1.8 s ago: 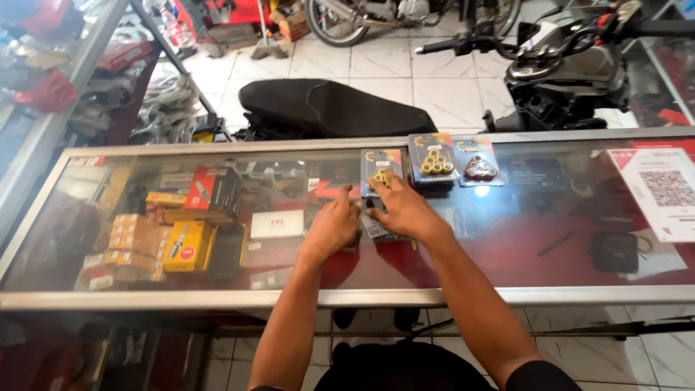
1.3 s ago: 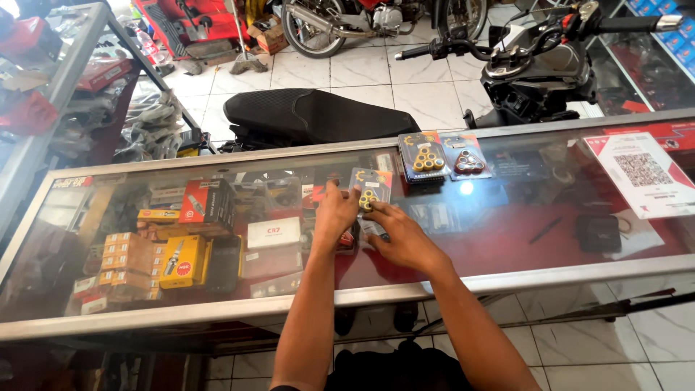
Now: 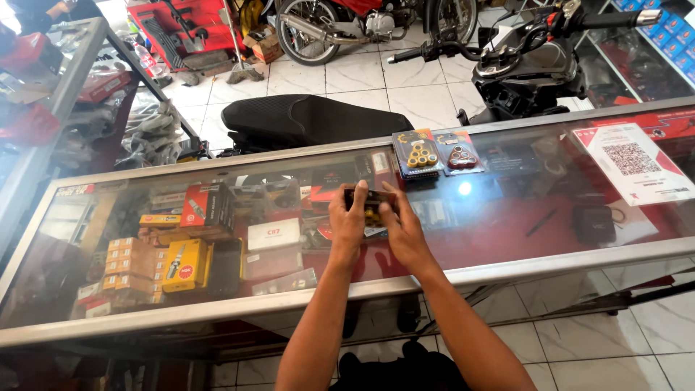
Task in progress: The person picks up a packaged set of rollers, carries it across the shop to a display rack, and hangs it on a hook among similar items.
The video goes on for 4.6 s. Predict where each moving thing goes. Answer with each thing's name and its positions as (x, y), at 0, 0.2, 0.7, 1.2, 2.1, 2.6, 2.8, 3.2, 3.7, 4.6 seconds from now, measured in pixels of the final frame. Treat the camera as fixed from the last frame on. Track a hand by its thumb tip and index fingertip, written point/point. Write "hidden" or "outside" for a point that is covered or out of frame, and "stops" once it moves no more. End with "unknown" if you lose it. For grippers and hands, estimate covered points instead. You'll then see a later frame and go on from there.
dark blister pack of yellow rollers: (371, 206) (375, 206) (383, 203) (389, 203) (383, 202) (377, 210) (378, 214) (401, 230) (497, 279) outside
left hand: (362, 183)/(365, 194) (366, 182)/(367, 189) (367, 188)/(367, 185) (369, 204)/(367, 188) (369, 210)/(370, 205) (359, 217)/(365, 206) (361, 225)/(370, 212) (384, 234)/(391, 230) (475, 278)/(485, 266) outside
right hand: (383, 205)/(383, 186) (387, 193)/(378, 190) (398, 191)/(387, 196) (401, 204)/(398, 192) (393, 180)/(391, 185) (397, 215)/(398, 191) (397, 224)/(401, 193) (423, 251)/(430, 210) (512, 300)/(518, 274) outside

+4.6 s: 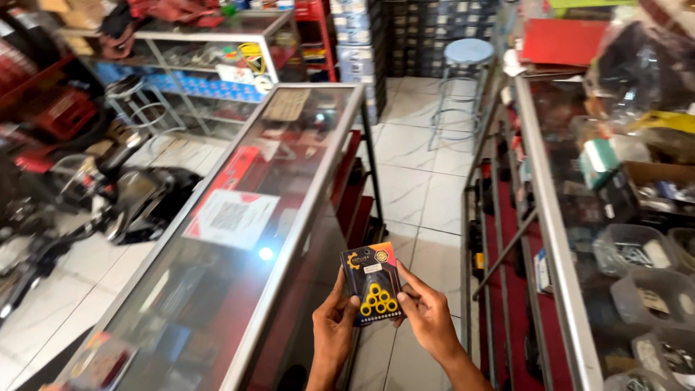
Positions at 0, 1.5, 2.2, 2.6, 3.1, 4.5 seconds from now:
dark blister pack of yellow rollers: (372, 283) (411, 146) (449, 81) (477, 58) (505, 44) outside
left hand: (358, 297)/(342, 268) (396, 150)/(397, 133) (436, 89)/(431, 77) (464, 64)/(462, 53) (490, 49)/(489, 39) outside
right hand: (398, 295)/(395, 261) (424, 156)/(435, 137) (463, 84)/(470, 69) (491, 62)/(498, 51) (518, 46)/(526, 36) outside

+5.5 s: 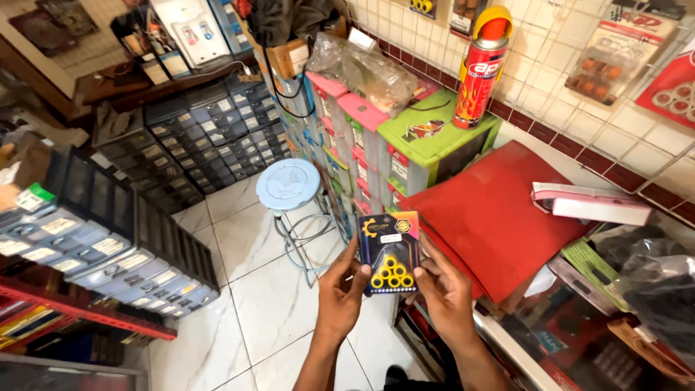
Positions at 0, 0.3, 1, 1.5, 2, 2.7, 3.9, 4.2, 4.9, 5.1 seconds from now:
dark blister pack of yellow rollers: (390, 253) (393, 228) (380, 167) (371, 141) (386, 111) (433, 89) outside outside outside outside
left hand: (369, 269)/(356, 238) (373, 241)/(364, 212) (364, 178)/(361, 156) (357, 150)/(362, 132) (369, 121)/(381, 99) (412, 100)/(431, 75) outside outside outside outside
right hand: (415, 271)/(420, 237) (417, 243)/(426, 215) (401, 186)/(415, 165) (388, 160)/(405, 141) (402, 134)/(422, 112) (439, 122)/(469, 94) outside outside outside outside

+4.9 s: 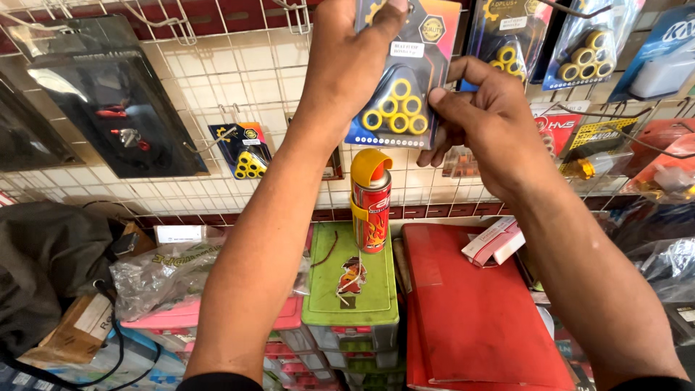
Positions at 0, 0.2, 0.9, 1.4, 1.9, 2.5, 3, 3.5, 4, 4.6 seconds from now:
dark blister pack of yellow rollers: (401, 72) (405, 68) (392, 47) (384, 39) (399, 41) (399, 42) (406, 27) (422, 4) outside outside
left hand: (404, 1)/(405, 4) outside outside outside (373, 21)/(361, 18) (376, 21)/(367, 21) (402, 28)/outside (433, 66)/(446, 24) (439, 34)/outside (520, 17)/outside
right hand: (434, 92)/(426, 89) (432, 93)/(425, 85) (457, 125)/(448, 94) (477, 97)/(471, 75) (427, 56)/(447, 5) (424, 51)/(442, 10) (437, 46)/outside (541, 32)/(528, 21) outside outside

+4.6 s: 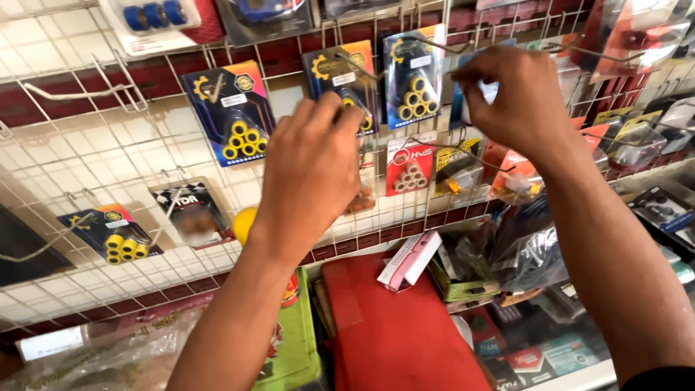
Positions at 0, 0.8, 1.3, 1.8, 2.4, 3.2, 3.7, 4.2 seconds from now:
left hand: (352, 147)/(359, 123) (401, 155)/(418, 121) (392, 144)/(390, 123) (337, 115)/(344, 56) (343, 97)/(357, 67) (340, 93)/(345, 81) (345, 98)/(346, 90) (340, 104)/(345, 88)
right hand: (467, 80)/(457, 70) (435, 56)/(427, 47) (460, 90)/(459, 77) (441, 138)/(421, 121) (408, 161)/(384, 142) (381, 160)/(362, 141) (377, 155)/(367, 137) (384, 148)/(366, 129)

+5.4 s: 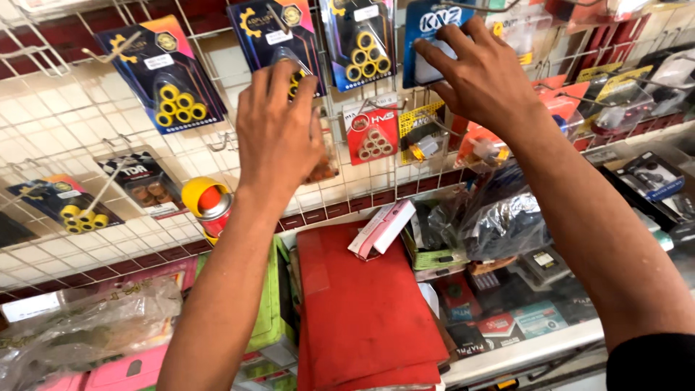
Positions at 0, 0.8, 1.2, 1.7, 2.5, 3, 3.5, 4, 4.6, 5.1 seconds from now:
left hand: (315, 115)/(311, 80) (278, 158)/(274, 118) (191, 188)/(186, 167) (354, 184)/(363, 158) (365, 158)/(370, 140) (362, 162)/(372, 138) (342, 196)/(347, 168) (175, 117)/(106, 96) (209, 63)/(131, 55) (201, 71)/(142, 60)
right hand: (438, 84)/(418, 44) (480, 97)/(469, 81) (419, 141)/(404, 128) (426, 169)/(409, 142) (414, 163)/(401, 129) (412, 162)/(399, 126) (388, 181)/(383, 150) (260, 180)/(237, 163) (233, 120)/(214, 70) (238, 107)/(217, 57)

